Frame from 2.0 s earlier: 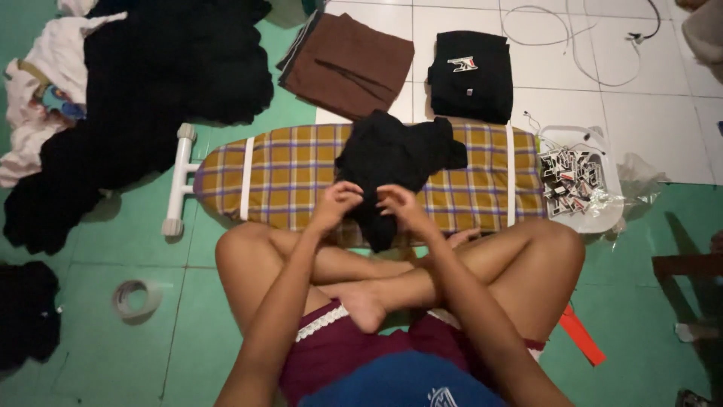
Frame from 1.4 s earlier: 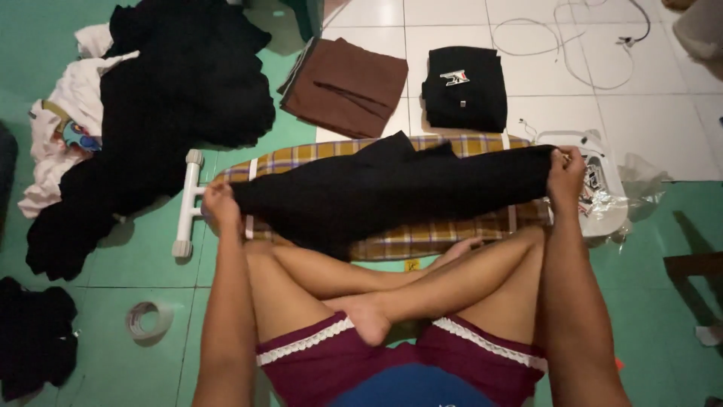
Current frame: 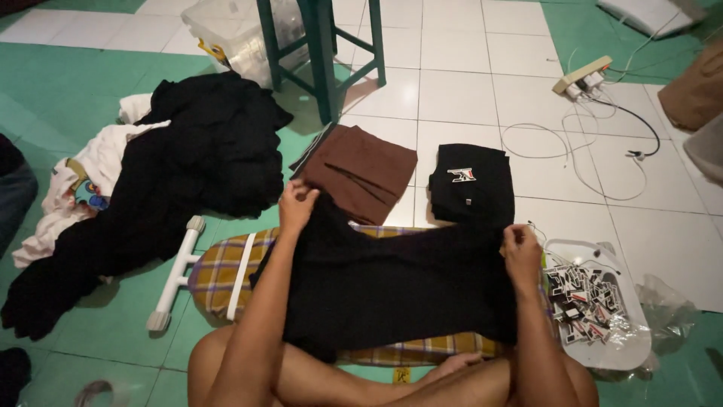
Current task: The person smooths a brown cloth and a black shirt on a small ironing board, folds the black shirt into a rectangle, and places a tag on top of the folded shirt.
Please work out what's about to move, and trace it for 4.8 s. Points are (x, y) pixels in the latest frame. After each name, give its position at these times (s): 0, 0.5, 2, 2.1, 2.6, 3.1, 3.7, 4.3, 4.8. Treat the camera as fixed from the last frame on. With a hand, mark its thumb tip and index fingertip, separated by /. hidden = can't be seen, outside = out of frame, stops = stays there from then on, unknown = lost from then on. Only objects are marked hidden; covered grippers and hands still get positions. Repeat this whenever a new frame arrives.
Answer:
black T-shirt with small yellow logo: (398, 285) (384, 287) (370, 296) (365, 290) (369, 277) (369, 284) (367, 278) (371, 273) (368, 271)
left hand: (315, 194)/(302, 183) (269, 271)/(253, 277) (195, 263)/(209, 262) (211, 272)/(220, 266) (226, 274)/(234, 279) (244, 276)/(249, 277) (246, 276)/(242, 283) (289, 300)/(286, 292) (294, 285)/(285, 279)
right hand: (499, 232)/(506, 230) (507, 301)/(514, 293) (561, 291)/(557, 279) (520, 303)/(517, 298) (529, 283)/(527, 282) (514, 291)/(515, 282) (470, 335)/(480, 294) (471, 317)/(466, 304) (471, 287)/(472, 272)

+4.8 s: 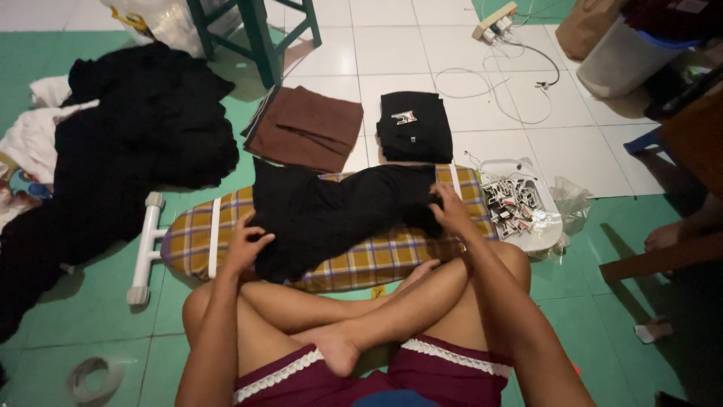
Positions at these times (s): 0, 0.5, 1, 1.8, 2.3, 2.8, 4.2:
black T-shirt with small yellow logo: (339, 213) (333, 214) (339, 214) (345, 196) (337, 184) (346, 198) (340, 173)
left hand: (274, 237)/(263, 235) (298, 247)/(295, 240) (266, 218)/(267, 220) (238, 247)/(233, 254) (230, 238)/(232, 238) (248, 259)/(242, 234) (241, 217)/(236, 210)
right hand: (428, 209)/(428, 197) (397, 230)/(392, 214) (429, 193)/(421, 184) (459, 230)/(462, 223) (469, 217)/(475, 207) (479, 242)/(476, 232) (447, 189)/(463, 182)

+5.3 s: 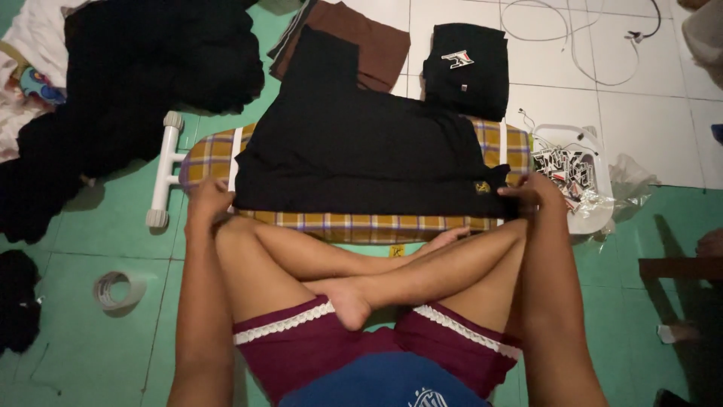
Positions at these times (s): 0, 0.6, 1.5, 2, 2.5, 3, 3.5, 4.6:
black T-shirt with small yellow logo: (361, 149) (366, 149) (371, 148) (372, 146) (372, 148) (373, 161) (368, 162) (376, 162)
left hand: (235, 194)/(227, 189) (300, 178)/(272, 145) (301, 180)/(271, 141) (296, 182)/(273, 150) (279, 203)/(281, 192) (288, 202)/(274, 206) (308, 181)/(290, 146) (302, 165)/(288, 138)
right hand: (495, 199)/(513, 195) (479, 161)/(483, 164) (518, 140)/(530, 137) (538, 149)/(540, 136) (506, 195)/(516, 194) (518, 206)/(526, 202) (502, 165)/(506, 166) (523, 120)/(538, 109)

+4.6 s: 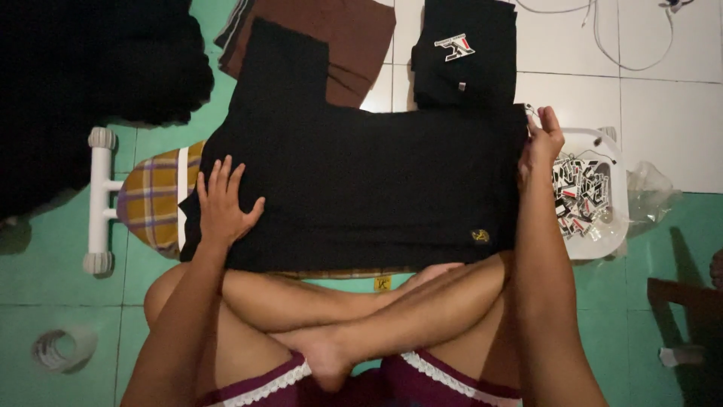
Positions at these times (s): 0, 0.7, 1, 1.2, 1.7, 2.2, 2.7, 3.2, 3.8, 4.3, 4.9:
black T-shirt with small yellow logo: (356, 183) (350, 192) (351, 192) (349, 188) (351, 192) (347, 199) (341, 198) (345, 194) (327, 211) (343, 188) (347, 189)
left hand: (265, 199)/(244, 166) (280, 222)/(267, 203) (290, 214)/(285, 202) (281, 201)/(278, 197) (202, 183)/(192, 183) (207, 205)/(193, 199) (191, 207)/(180, 211) (194, 205)/(190, 208) (254, 234)/(238, 205) (224, 200)/(212, 178) (201, 250)/(189, 251)
right hand: (532, 121)/(550, 107) (494, 206)/(499, 192) (486, 193)/(491, 183) (494, 187)/(497, 179) (384, 219)/(382, 208) (260, 248)/(251, 238) (273, 228)/(274, 221) (269, 228)/(267, 217) (279, 239)/(278, 208) (423, 223)/(430, 179) (451, 196)/(458, 177)

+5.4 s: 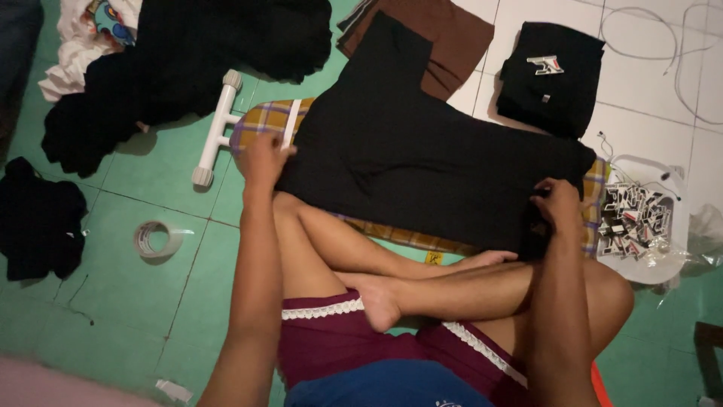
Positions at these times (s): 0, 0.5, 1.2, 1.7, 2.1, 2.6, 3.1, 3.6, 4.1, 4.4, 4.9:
black T-shirt with small yellow logo: (427, 167) (425, 168) (430, 160) (421, 163) (421, 158) (405, 166) (421, 167) (417, 163) (426, 169) (427, 171) (433, 159)
left hand: (296, 152)/(282, 144) (313, 128)/(314, 125) (319, 120)/(316, 112) (371, 187)/(374, 143) (371, 188)/(374, 141) (373, 182)/(373, 140) (371, 27)/(357, 11) (377, 23)/(377, 21) (363, 43)/(371, 34) (362, 46)/(363, 44) (336, 50)/(336, 46)
right hand: (534, 197)/(535, 187) (561, 201)/(559, 197) (564, 193)/(580, 182) (462, 208)/(480, 163) (526, 168)/(569, 140) (556, 132)/(561, 142) (558, 135)/(563, 136) (557, 128)/(566, 121) (562, 151)/(565, 141) (573, 178)/(572, 162) (608, 179)/(601, 171)

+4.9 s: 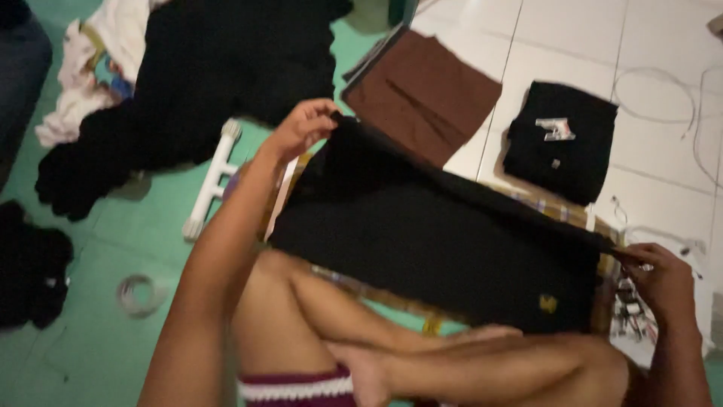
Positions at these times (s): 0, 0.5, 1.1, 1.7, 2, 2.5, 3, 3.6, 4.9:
black T-shirt with small yellow logo: (435, 237) (439, 261) (432, 267) (434, 256) (424, 264) (422, 257) (428, 254) (418, 257) (422, 256)
left hand: (337, 130)/(337, 126) (291, 256)/(298, 260) (311, 205)/(318, 194) (323, 206)/(317, 185) (339, 210)/(331, 187) (343, 215)/(335, 179) (352, 222)/(328, 181) (357, 230)/(349, 194) (315, 175)/(304, 167)
right hand: (625, 265)/(618, 255) (606, 319)/(592, 309) (604, 334)/(585, 312) (509, 274)/(509, 261) (384, 232)/(388, 224) (360, 205)/(362, 201) (385, 200)/(392, 196) (419, 246)/(441, 218) (560, 279)/(569, 274)

